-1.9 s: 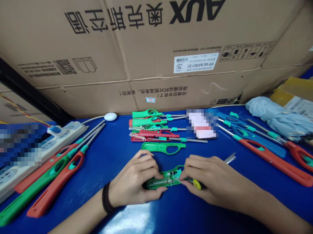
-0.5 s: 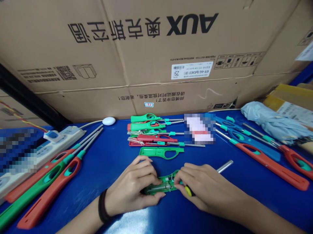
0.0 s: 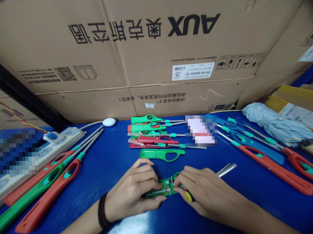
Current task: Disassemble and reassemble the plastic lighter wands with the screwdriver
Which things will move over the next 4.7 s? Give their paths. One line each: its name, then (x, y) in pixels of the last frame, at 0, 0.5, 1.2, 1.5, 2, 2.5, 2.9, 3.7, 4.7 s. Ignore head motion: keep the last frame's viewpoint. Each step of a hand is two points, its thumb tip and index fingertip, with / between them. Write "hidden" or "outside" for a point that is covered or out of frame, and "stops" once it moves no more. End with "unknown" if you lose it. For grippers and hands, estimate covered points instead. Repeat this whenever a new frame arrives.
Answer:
black and yellow screwdriver: (193, 194) (194, 194) (193, 196) (195, 195) (194, 196) (193, 191) (193, 192) (192, 191) (191, 187)
left hand: (166, 196)/(165, 191) (166, 197)/(164, 190) (165, 196)/(165, 191) (165, 195)/(164, 189) (166, 195)/(166, 191) (165, 195)/(166, 190) (169, 198)/(168, 179) (165, 182)/(169, 183) (162, 178)/(165, 184)
right hand: (181, 188)/(180, 192) (181, 189)/(179, 192) (181, 189)/(179, 192) (182, 189)/(181, 191) (183, 191)/(181, 194) (179, 192)/(179, 191) (182, 190)/(176, 191) (182, 189)/(176, 189) (182, 185)/(177, 187)

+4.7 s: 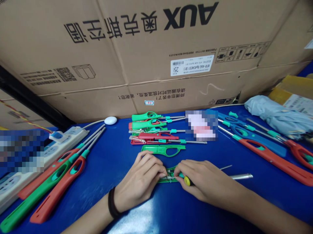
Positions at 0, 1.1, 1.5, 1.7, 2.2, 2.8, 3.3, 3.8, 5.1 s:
black and yellow screwdriver: (192, 180) (191, 177) (191, 177) (190, 177) (190, 175) stops
left hand: (162, 172)/(166, 178) (165, 171)/(166, 174) (167, 183)/(168, 175) (167, 182)/(169, 174) (167, 180)/(169, 173) (167, 179)/(168, 171) (168, 180)/(169, 172) (167, 178)/(167, 175) (164, 170)/(165, 172)
right hand: (183, 178)/(177, 180) (178, 174)/(174, 174) (179, 174)/(176, 176) (179, 172)/(174, 174) (179, 172)/(171, 172) stops

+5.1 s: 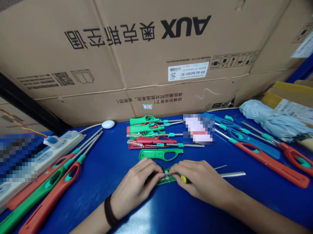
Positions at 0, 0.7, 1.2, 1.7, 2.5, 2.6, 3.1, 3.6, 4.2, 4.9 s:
green lighter wand body with metal tube: (169, 175) (168, 177) (173, 177) (172, 177) (180, 176) (180, 175) (176, 176) (175, 178) (175, 177) (178, 178)
black and yellow screwdriver: (188, 179) (188, 180) (199, 175) (199, 179) (204, 170) (198, 172) (194, 178) (194, 179) (194, 178) (200, 173)
left hand: (162, 175)/(163, 177) (160, 172)/(159, 176) (150, 163)/(151, 165) (154, 176)/(155, 180) (154, 174)/(155, 175) (158, 189)/(157, 173) (159, 176)/(160, 169) (154, 178)/(160, 175) (154, 176)/(155, 180) (135, 169)/(136, 172)
right hand: (176, 176)/(171, 178) (179, 178)/(172, 181) (184, 172)/(175, 172) (183, 177)/(176, 178) (186, 186)/(183, 169) (185, 190)/(183, 173) (183, 182)/(180, 178) (183, 181)/(181, 181) (183, 182)/(181, 181) (184, 176)/(183, 173)

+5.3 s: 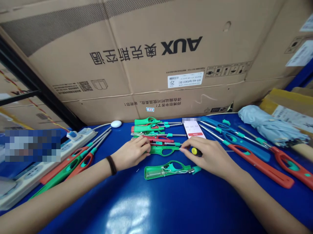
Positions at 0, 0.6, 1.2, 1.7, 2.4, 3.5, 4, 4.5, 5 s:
green lighter wand body with metal tube: (175, 169) (178, 169) (182, 168) (183, 169) (182, 168) (181, 169) (177, 166) (178, 165) (180, 166)
green lighter casing half: (160, 150) (145, 151) stops
black and yellow screwdriver: (199, 152) (212, 160) (212, 163) (212, 163) (211, 164) (217, 166) (210, 167) stops
left hand: (149, 153)/(148, 152) (144, 160)/(142, 157) (183, 173)/(183, 168) (182, 174)/(189, 168) (182, 174)/(185, 166) (182, 174)/(187, 166) (182, 173)/(191, 168) (181, 172)/(191, 167) (190, 168)/(190, 166)
right hand: (184, 150)/(183, 150) (199, 172)/(197, 164) (196, 167)/(194, 166) (195, 167)/(193, 165) (197, 168)/(195, 165) (201, 166)/(193, 165) (195, 170)/(190, 165) (197, 168)/(192, 166) (196, 168)/(189, 165)

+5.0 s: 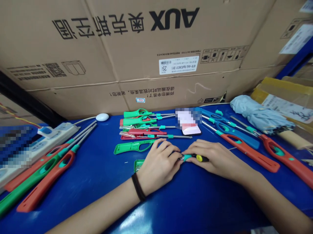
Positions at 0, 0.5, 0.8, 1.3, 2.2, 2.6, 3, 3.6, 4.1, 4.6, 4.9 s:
green lighter wand body with metal tube: (173, 159) (175, 159) (175, 160) (174, 162) (174, 161) (168, 164) (165, 164) (168, 167) (168, 166) (164, 168) (163, 168)
green lighter casing half: (134, 146) (134, 146) (134, 146) (134, 146) (134, 146) (134, 146) (132, 146) (152, 153) (157, 162) (152, 166) (151, 166)
black and yellow screwdriver: (204, 159) (209, 156) (201, 159) (200, 159) (195, 163) (199, 165) (203, 163) (203, 163) (199, 164) (188, 167) (186, 167)
left hand: (183, 160)/(183, 159) (180, 159)/(181, 158) (180, 164)/(180, 158) (176, 165)/(181, 159) (176, 165)/(178, 167) (164, 163)/(167, 155) (127, 151)/(133, 148) (146, 153)/(151, 147) (149, 184)/(155, 152) (134, 180)/(142, 162) (133, 177)/(142, 163)
right hand: (189, 160)/(182, 157) (192, 162)/(187, 155) (187, 159)/(184, 158) (187, 160)/(184, 160) (188, 161)/(184, 165) (185, 163)/(177, 159) (187, 161)/(181, 161) (185, 159)/(175, 145) (182, 163)/(175, 160) (173, 166)/(167, 164) (172, 167)/(166, 164)

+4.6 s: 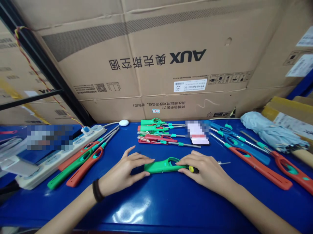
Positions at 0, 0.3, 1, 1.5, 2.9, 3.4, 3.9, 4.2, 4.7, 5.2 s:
green lighter wand body with metal tube: (174, 168) (173, 168) (174, 167) (180, 160) (176, 159) (178, 161) (176, 160) (176, 159) (178, 160) (176, 164)
green lighter casing half: (164, 165) (164, 166) (168, 163) (175, 157) (172, 159) (172, 159) (173, 158) (173, 157) (174, 158) (171, 162)
black and yellow screwdriver: (196, 170) (194, 170) (193, 168) (196, 163) (196, 162) (194, 165) (196, 162) (195, 162) (194, 164) (193, 167)
left hand: (149, 174)/(156, 161) (149, 172)/(156, 162) (162, 168)/(166, 163) (167, 164)/(170, 154) (167, 166)/(171, 155) (168, 166)/(174, 160) (167, 166)/(173, 158) (167, 166)/(173, 158) (167, 166)/(173, 156) (167, 167)/(168, 160)
right hand: (182, 168)/(177, 166) (181, 168)/(176, 166) (182, 166)/(180, 168) (187, 162)/(181, 158) (184, 160)/(178, 157) (186, 161)/(181, 161) (184, 159)/(180, 156) (183, 158)/(180, 156) (184, 160)/(181, 159) (182, 164)/(178, 162)

